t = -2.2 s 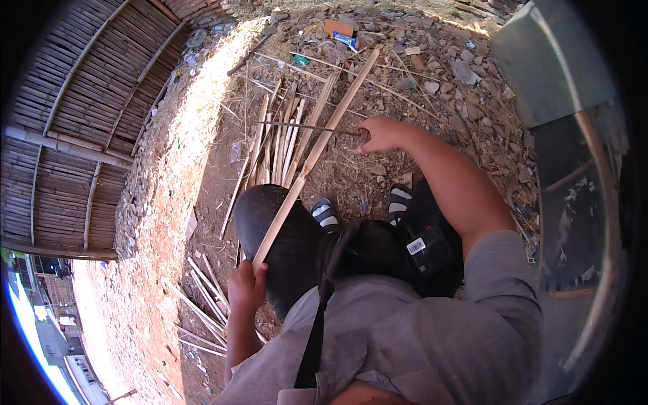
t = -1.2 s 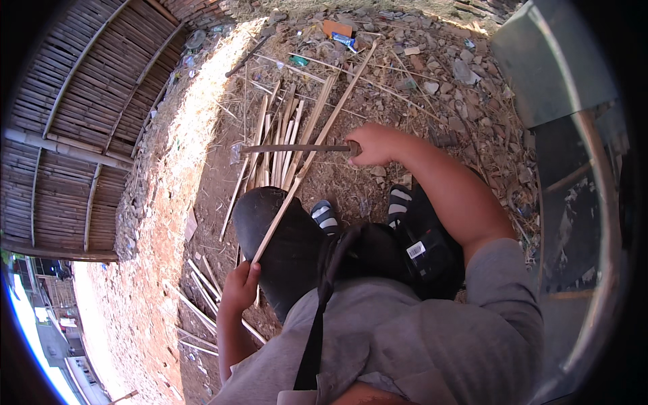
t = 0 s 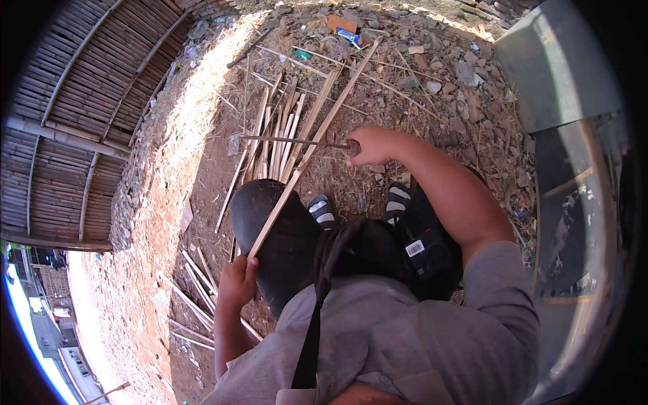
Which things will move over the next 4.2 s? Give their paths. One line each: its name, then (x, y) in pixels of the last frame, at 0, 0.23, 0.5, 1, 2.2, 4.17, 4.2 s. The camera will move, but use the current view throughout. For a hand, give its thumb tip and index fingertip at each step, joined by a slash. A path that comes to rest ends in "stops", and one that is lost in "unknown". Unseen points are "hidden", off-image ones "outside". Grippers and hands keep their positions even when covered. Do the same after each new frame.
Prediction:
machete with dark blade: (302, 142) (325, 119) (300, 162) (308, 146) (324, 108) (311, 155) (312, 147)
right hand: (352, 168)/(351, 147) (361, 154)/(366, 141) (351, 170)/(354, 155) (356, 162)/(358, 148) (361, 144)/(363, 126) (360, 164)/(363, 143) (362, 158)/(367, 138)

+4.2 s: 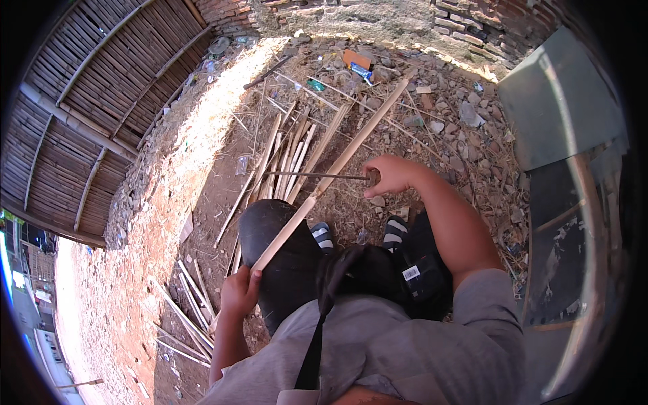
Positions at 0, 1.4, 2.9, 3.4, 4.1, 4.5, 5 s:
machete with dark blade: (322, 175) (324, 175) (341, 141) (340, 143) (323, 169) (321, 181) (331, 161)
left hand: (262, 271)/(248, 281) (259, 271)/(245, 279) (255, 267)/(246, 279) (252, 264)/(249, 276) (250, 263)/(248, 278) (251, 265)/(247, 279) (255, 267)/(246, 281)
right hand: (367, 189)/(373, 171) (369, 197)/(368, 179) (374, 176)/(381, 166) (373, 180)/(374, 162) (369, 191)/(368, 174) stops

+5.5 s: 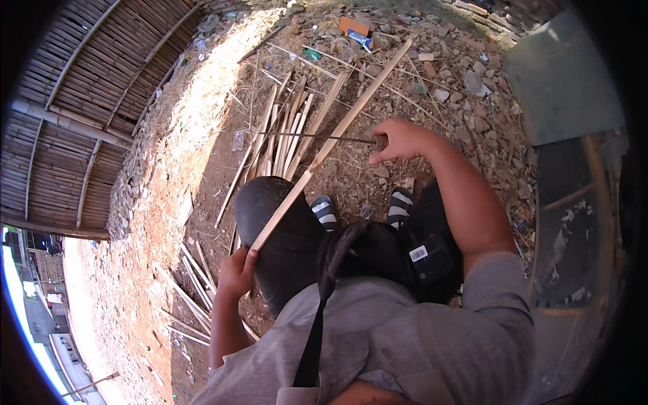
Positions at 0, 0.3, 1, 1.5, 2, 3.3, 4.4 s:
machete with dark blade: (322, 137) (310, 155) (331, 121) (317, 134) (311, 151) (309, 160) (331, 125)
right hand: (372, 163)/(379, 147) (364, 160)/(373, 144) (374, 150)/(372, 132) (367, 161)/(365, 140) (365, 170)/(362, 148) (366, 171)/(363, 148) (373, 158)/(373, 139)

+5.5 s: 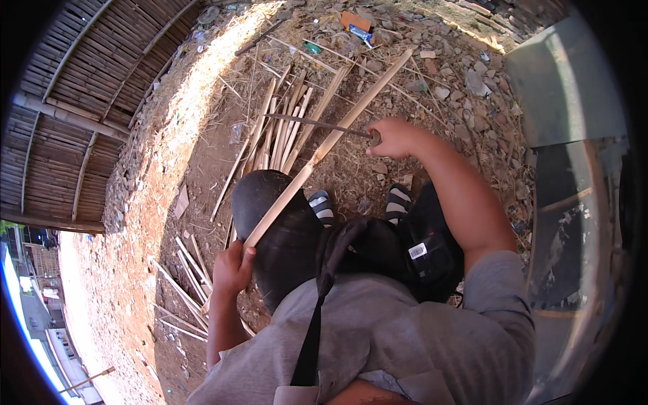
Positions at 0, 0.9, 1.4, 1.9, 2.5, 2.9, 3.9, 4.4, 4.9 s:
machete with dark blade: (324, 125) (319, 135) (334, 110) (332, 115) (319, 138) (317, 141) (327, 134) (314, 139) (306, 151)
right hand: (371, 155)/(374, 137) (369, 159)/(370, 141) (371, 149)/(378, 127) (374, 144)/(378, 129) (370, 154)/(378, 142) (369, 156)/(371, 139) (377, 152)/(384, 137) (362, 159)/(365, 146) (361, 161)/(361, 153)

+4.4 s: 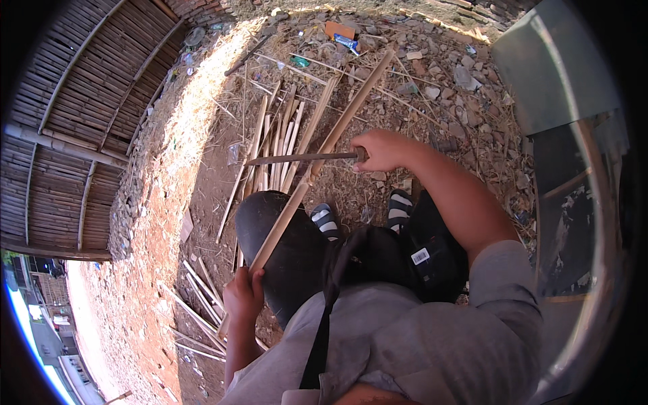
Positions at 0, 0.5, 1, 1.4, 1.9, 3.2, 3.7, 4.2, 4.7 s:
machete with dark blade: (309, 157) (302, 170) (301, 187) (303, 152) (308, 167) (324, 106) (304, 158) (310, 153) (315, 145)
right hand: (357, 172)/(360, 158) (357, 173)/(356, 166) (359, 173)/(355, 166) (362, 159)/(362, 149) (363, 166)/(361, 149) (373, 143)/(371, 130) (359, 174)/(353, 152) (362, 172)/(360, 154) (362, 168)/(364, 155)

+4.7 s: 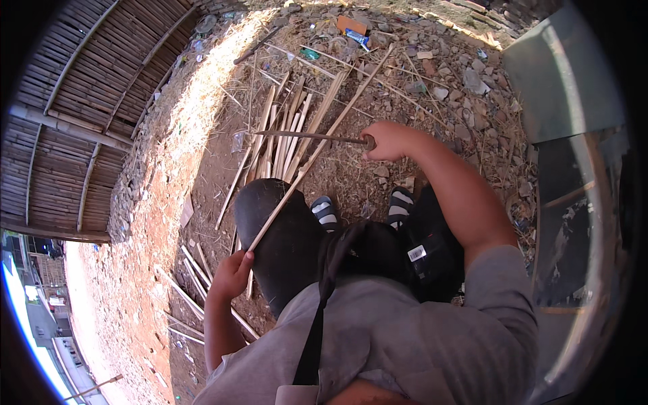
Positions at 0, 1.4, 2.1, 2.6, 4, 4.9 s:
long split bamboo strip: (303, 172) (297, 173) (300, 171) (300, 172) (297, 169) (316, 166)
machete with dark blade: (317, 136) (314, 131) (325, 131) (325, 119) (309, 123) (314, 124)
left hand: (250, 253)/(247, 267) (247, 253)/(247, 272) (254, 252)/(253, 269) (252, 254)/(250, 268) (253, 254)/(250, 268) (248, 242)/(227, 249)
right hand: (363, 161)/(366, 148) (366, 149)/(368, 138) (371, 151)/(374, 141) (371, 147)/(373, 136) (360, 148)/(365, 132) (364, 146)/(367, 126)

